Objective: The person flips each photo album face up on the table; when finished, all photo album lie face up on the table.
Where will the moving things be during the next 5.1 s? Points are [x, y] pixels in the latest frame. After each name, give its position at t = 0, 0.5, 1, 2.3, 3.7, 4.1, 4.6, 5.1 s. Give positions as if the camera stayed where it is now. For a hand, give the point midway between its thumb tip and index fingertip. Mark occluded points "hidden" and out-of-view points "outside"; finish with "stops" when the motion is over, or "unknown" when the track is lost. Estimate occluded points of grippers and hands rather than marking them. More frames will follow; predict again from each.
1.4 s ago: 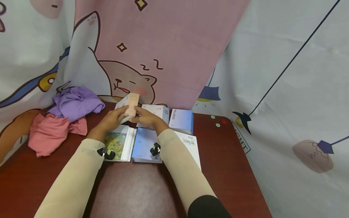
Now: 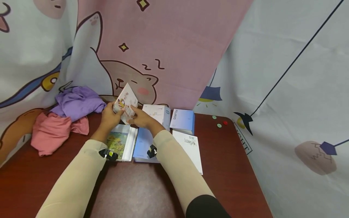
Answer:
white cartoon photo album with peach spine: [126, 103] [123, 107] [123, 111] stops
left hand: [123, 106] [117, 109] [115, 113] [148, 118] [164, 124] [166, 125] [163, 123] [161, 124]
right hand: [131, 113] [144, 107] [154, 105] [169, 113] [169, 112] [169, 115] [169, 116] [169, 118]

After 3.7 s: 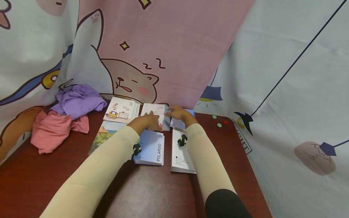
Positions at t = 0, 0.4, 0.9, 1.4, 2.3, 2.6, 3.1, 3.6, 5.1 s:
white sailboat photo album with gray-blue spine: [155, 117] [154, 116] [154, 116] [154, 116] [156, 113] [157, 113] [158, 111] [161, 108] [156, 107]
left hand: [164, 123] [166, 124] [163, 123] [162, 123] [162, 120] [161, 121] [166, 117] [168, 114] [158, 107]
right hand: [169, 112] [170, 114] [169, 116] [169, 118] [172, 114] [171, 114] [172, 110] [173, 106] [162, 102]

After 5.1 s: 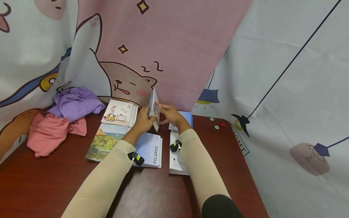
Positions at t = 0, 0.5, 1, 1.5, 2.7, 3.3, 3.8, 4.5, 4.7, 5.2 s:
white sailboat photo album with gray-blue spine: [154, 109] [152, 110] [151, 115] [151, 118] stops
left hand: [156, 110] [151, 108] [150, 116] [148, 121] [159, 117] [177, 123] [184, 128] [185, 131] [185, 131] [187, 128]
right hand: [160, 104] [159, 113] [160, 116] [159, 119] [175, 112] [186, 114] [190, 119] unknown

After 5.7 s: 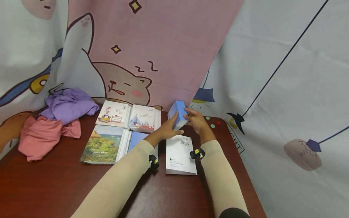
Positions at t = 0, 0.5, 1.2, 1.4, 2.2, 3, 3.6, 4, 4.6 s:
small blue Polaroid photo album: [178, 114] [178, 113] [174, 115] [175, 115] [175, 117] [175, 119] [175, 122] stops
left hand: [184, 121] [185, 119] [180, 119] [180, 117] [179, 115] [177, 119] [173, 122] stops
right hand: [187, 111] [186, 110] [182, 114] [181, 116] [181, 119] [183, 123] stops

